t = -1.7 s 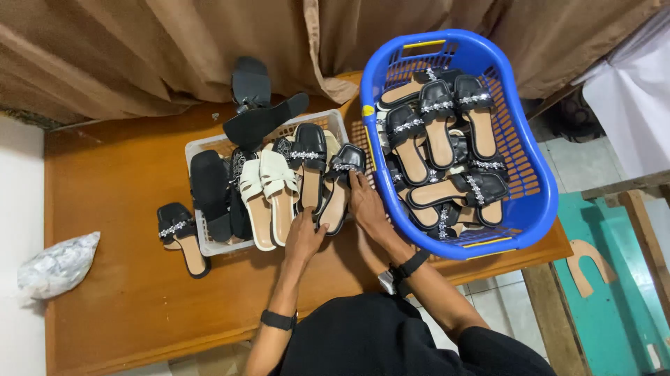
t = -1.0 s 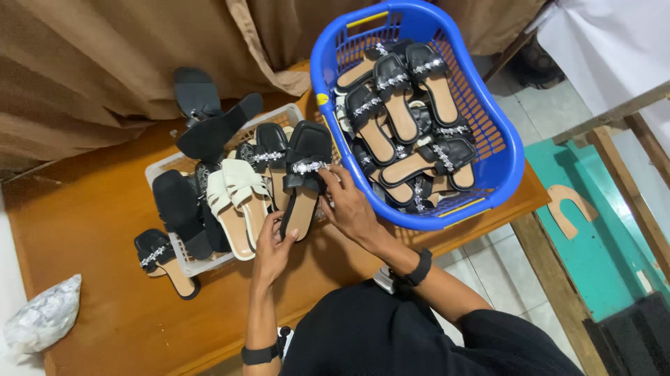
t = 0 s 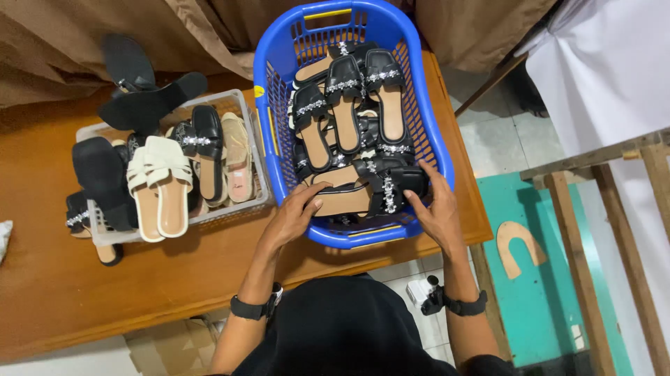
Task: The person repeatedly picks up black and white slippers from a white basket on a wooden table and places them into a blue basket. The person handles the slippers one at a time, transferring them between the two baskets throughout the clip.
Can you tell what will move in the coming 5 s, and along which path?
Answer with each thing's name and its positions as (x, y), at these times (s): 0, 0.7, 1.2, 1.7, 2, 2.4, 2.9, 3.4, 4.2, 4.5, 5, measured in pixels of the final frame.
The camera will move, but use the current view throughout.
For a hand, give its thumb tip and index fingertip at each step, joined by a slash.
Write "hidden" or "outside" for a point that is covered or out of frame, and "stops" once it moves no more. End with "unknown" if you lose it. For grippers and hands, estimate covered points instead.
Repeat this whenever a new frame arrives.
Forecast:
black slipper with rhinestone strap: (368, 195) (364, 204) (368, 203) (365, 215) stops
black slipper with rhinestone strap: (207, 153) (207, 153) (207, 153) (207, 153) (207, 153) (207, 153) (207, 153) (210, 165) (218, 170) (265, 171) (324, 178)
left hand: (320, 200)/(327, 184) (331, 208)/(326, 188) (337, 210)/(333, 196) (273, 212)/(261, 188) (216, 227)/(204, 205) (183, 238)/(168, 218) (167, 234)/(158, 214) (171, 229)/(165, 209) (197, 224)/(192, 201) (230, 219)/(229, 196) (287, 198)/(294, 184)
right hand: (407, 191)/(423, 161) (408, 206)/(409, 175) (405, 205)/(405, 176) (344, 205)/(351, 174) (274, 220)/(283, 186) (224, 233)/(234, 201) (182, 211)/(190, 188) (198, 192)/(220, 181) (208, 209)/(224, 196) (263, 215)/(273, 208) (384, 177)/(385, 148)

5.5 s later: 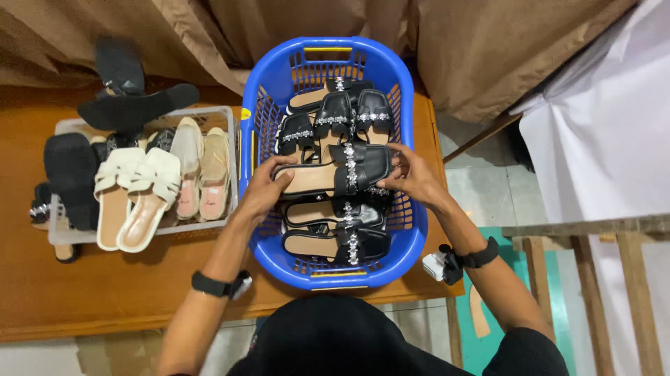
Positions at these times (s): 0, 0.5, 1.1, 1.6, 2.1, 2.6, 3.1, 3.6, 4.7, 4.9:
black slipper with rhinestone strap: (335, 173) (334, 156) (339, 158) (331, 165) stops
white slipper with woven strap: (150, 200) (150, 200) (150, 200) (150, 200) (156, 210) (170, 205) (174, 206) (166, 216) (288, 212) (316, 202)
left hand: (293, 174)/(296, 163) (309, 176)/(301, 139) (313, 185)/(306, 164) (269, 223)/(261, 193) (110, 270)/(103, 261) (112, 252)/(106, 238) (122, 254)/(116, 236) (122, 254)/(125, 239) (278, 255)/(270, 229) (308, 244)/(303, 224)
right hand: (381, 183)/(385, 146) (371, 165)/(378, 130) (377, 176)/(370, 149) (370, 206)/(370, 177) (182, 287)/(187, 257) (126, 234)/(137, 217) (117, 242)/(124, 220) (112, 263)/(112, 239) (293, 282)/(302, 244) (324, 268)/(325, 240)

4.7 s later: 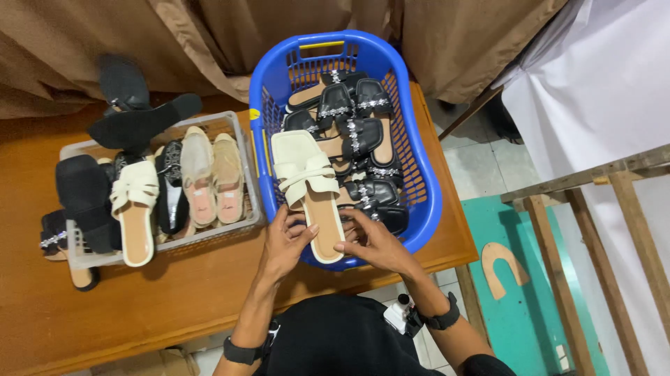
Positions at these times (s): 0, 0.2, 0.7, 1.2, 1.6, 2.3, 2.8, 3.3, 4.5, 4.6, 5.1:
white slipper with woven strap: (310, 195) (334, 183) (377, 143) (385, 147) (390, 152) stops
white slipper with woven strap: (135, 212) (135, 212) (135, 212) (135, 212) (135, 212) (132, 223) (166, 217) (178, 197) (340, 191) (332, 177) (316, 180)
left hand: (317, 227)/(304, 206) (342, 214)/(334, 197) (371, 201)/(364, 181) (394, 202)/(376, 177) (322, 213)/(309, 188) (112, 274)/(100, 267) (157, 251)/(152, 242) (163, 253)/(160, 237) (334, 231)/(329, 215) (328, 227)/(321, 202) (274, 256)/(266, 238)
right hand: (337, 247)/(338, 214) (361, 233)/(356, 210) (392, 177)/(392, 160) (398, 175)/(407, 148) (342, 200)/(344, 170) (145, 262)/(149, 243) (144, 255)/(155, 234) (167, 257)/(175, 221) (350, 236)/(349, 207) (354, 226)/(354, 196) (313, 253)/(309, 227)

